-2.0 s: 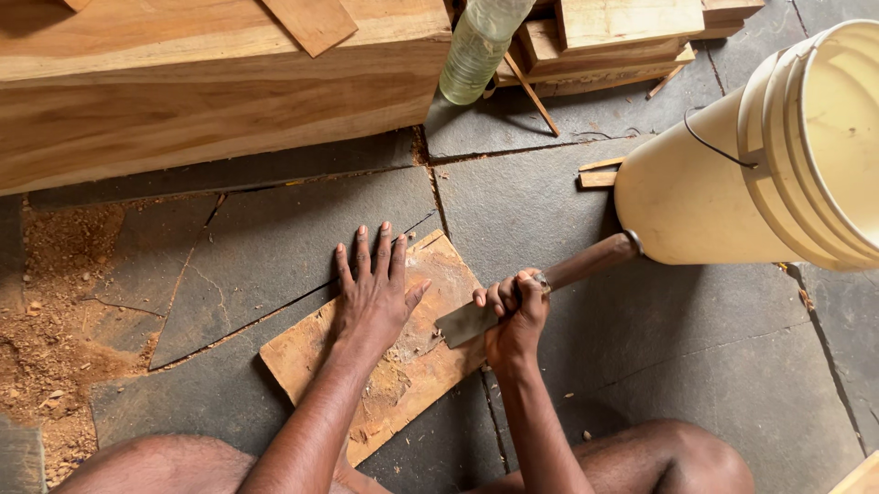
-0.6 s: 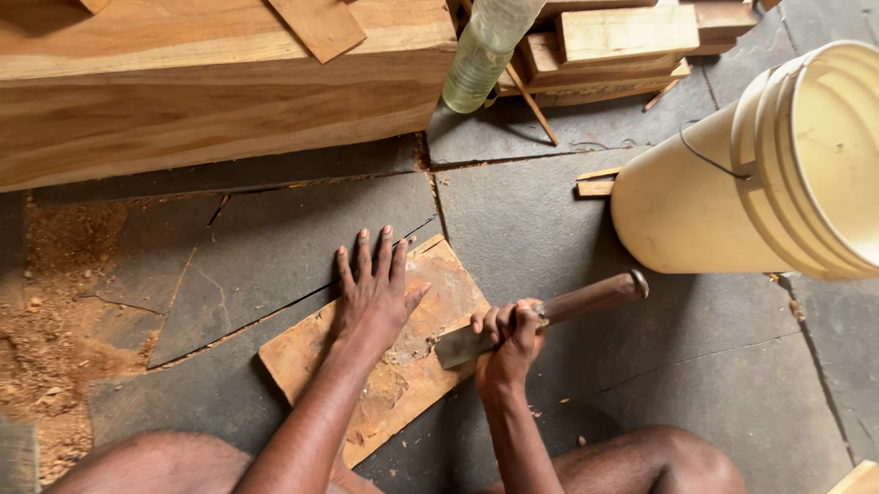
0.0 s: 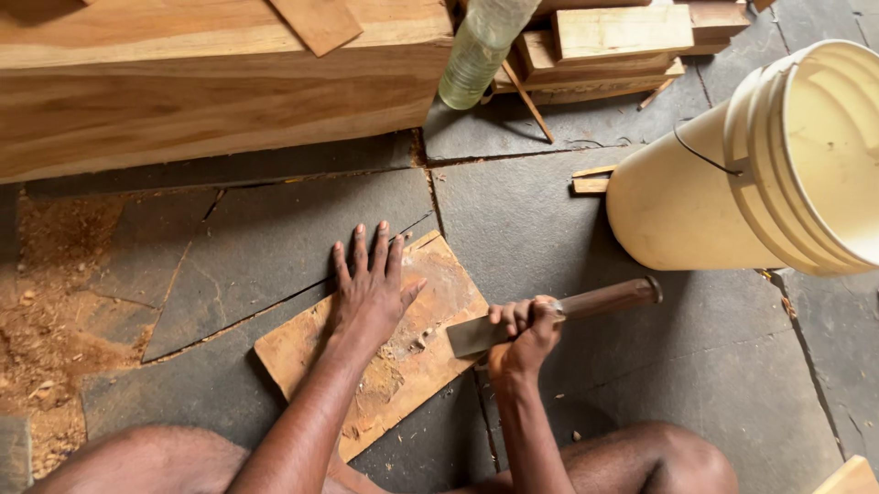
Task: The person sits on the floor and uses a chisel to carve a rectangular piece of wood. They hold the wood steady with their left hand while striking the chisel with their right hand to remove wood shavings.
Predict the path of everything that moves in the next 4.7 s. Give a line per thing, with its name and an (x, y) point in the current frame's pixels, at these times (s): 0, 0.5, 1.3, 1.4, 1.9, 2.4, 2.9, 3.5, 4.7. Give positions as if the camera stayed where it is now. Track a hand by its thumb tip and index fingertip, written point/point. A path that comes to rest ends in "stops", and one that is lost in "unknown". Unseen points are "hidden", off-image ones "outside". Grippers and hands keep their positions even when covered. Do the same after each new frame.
wooden-handled chisel: (558, 310) (546, 313) (544, 311) (542, 309) (531, 324) (511, 333) (522, 330) (677, 388) (637, 390)
worn rectangular wooden board: (383, 346) (383, 346) (384, 348) (384, 347) (386, 344) (386, 344) (385, 343) (392, 320) (385, 329)
left hand: (423, 283)/(396, 233) (423, 283)/(396, 236) (425, 284)/(399, 235) (425, 284)/(398, 236) (425, 281)/(398, 232) (426, 282)/(400, 234) (423, 274)/(400, 233) (440, 279)/(422, 228) (344, 390)/(346, 383)
right hand: (547, 294)/(536, 308) (529, 299)/(523, 311) (523, 296)/(520, 302) (519, 298)/(520, 305) (509, 310)/(508, 320) (488, 317)/(485, 332) (496, 322)/(497, 329) (655, 376)/(659, 359) (645, 384)/(621, 365)

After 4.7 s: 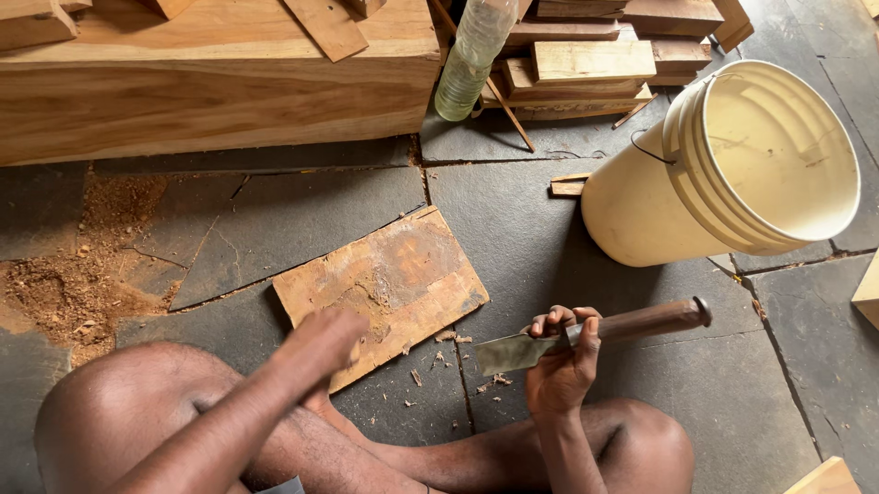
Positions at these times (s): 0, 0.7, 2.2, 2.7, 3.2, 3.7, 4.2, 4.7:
wooden-handled chisel: (591, 332) (569, 331) (488, 319) (489, 323) (538, 325) (524, 275) (489, 243) (471, 229)
worn rectangular wooden board: (382, 295) (385, 293) (404, 285) (409, 285) (401, 284) (405, 286) (401, 280) (399, 281)
left hand: (343, 344)/(345, 340) (344, 360)/(341, 349) (380, 347)/(386, 343) (377, 317)/(379, 313) (369, 361)/(372, 343) (382, 309)/(390, 292) (397, 261)/(383, 217) (397, 261)/(383, 219)
right hand: (597, 325)/(578, 313) (569, 322)/(557, 318) (488, 309)/(483, 310) (482, 313)/(474, 322) (531, 314)/(522, 322) (512, 263)/(507, 273) (469, 242)/(473, 250) (453, 224)/(459, 234)

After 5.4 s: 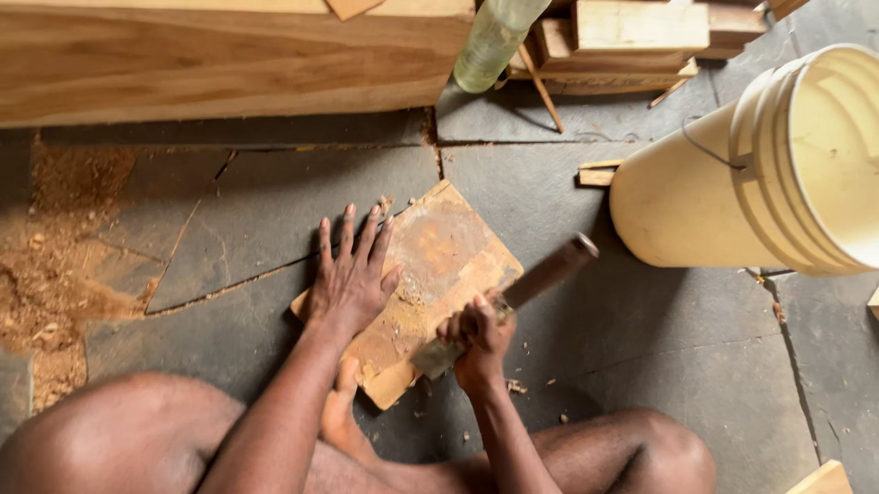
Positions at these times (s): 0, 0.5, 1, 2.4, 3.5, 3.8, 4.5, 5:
wooden-handled chisel: (503, 303) (595, 298) (683, 388) (438, 318) (432, 326) (434, 321) (435, 334) (429, 323)
worn rectangular wooden board: (411, 291) (409, 294) (416, 297) (357, 217) stops
left hand: (402, 266)/(388, 216) (425, 284)/(397, 221) (430, 390)/(443, 296) (394, 290)/(367, 190) (396, 293)/(377, 188) stops
right hand: (479, 295)/(485, 306) (574, 288)/(574, 289) (667, 376)/(663, 344) (429, 340)/(461, 290) (427, 351)/(449, 308) (425, 347)/(449, 305) (424, 358)/(450, 315) (421, 348)/(446, 307)

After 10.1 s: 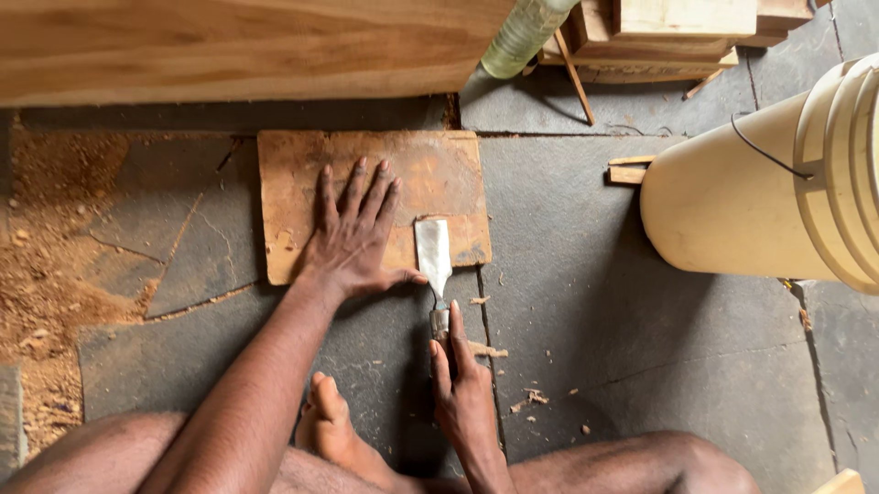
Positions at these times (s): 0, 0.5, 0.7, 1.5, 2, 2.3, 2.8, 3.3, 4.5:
wooden-handled chisel: (441, 322) (440, 324) (456, 318) (469, 339) (468, 336) (473, 352) (468, 349) (474, 340) (501, 329)
worn rectangular wooden board: (374, 206) (374, 210) (377, 205) (395, 203) (398, 205) (396, 207) (398, 204) (409, 209) (429, 202)
left hand: (420, 289)/(392, 180) (420, 289)/(390, 182) (422, 283)/(393, 176) (432, 285)/(409, 177) (426, 296)/(409, 175) (423, 288)/(407, 169) (422, 289)/(407, 169) (435, 287)/(421, 173) (454, 281)/(441, 178)
right hand: (434, 348)/(460, 302) (430, 346)/(456, 301) (455, 339)/(468, 300) (464, 368)/(489, 320) (464, 356)/(487, 309) (468, 370)/(493, 321) (460, 372)/(487, 327) (468, 362)/(495, 318) (495, 374)/(518, 321)

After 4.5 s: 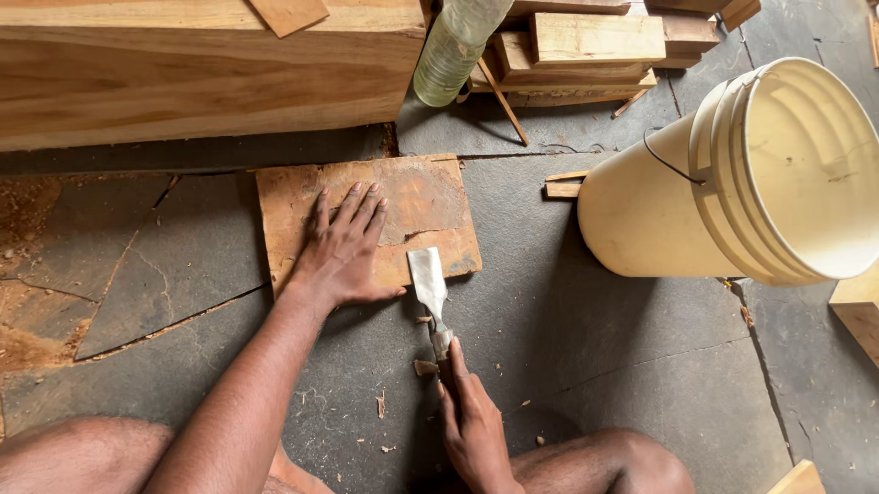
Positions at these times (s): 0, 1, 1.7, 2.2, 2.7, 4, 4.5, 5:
wooden-handled chisel: (442, 344) (437, 332) (438, 327) (438, 331) (435, 325) (431, 326) (438, 333) (431, 340)
left hand: (399, 300)/(380, 201) (413, 294)/(376, 191) (416, 287)/(377, 191) (415, 288)/(376, 191) (415, 280)/(378, 191) (416, 274)/(376, 192) (417, 277)/(376, 189) (413, 284)/(376, 193)
right hand: (440, 389)/(458, 335) (436, 371)/(455, 323) (436, 368)/(457, 320) (436, 371)/(454, 323) (430, 363)/(451, 314) (425, 364)/(445, 315) (433, 371)/(454, 323) (428, 378)/(446, 327)

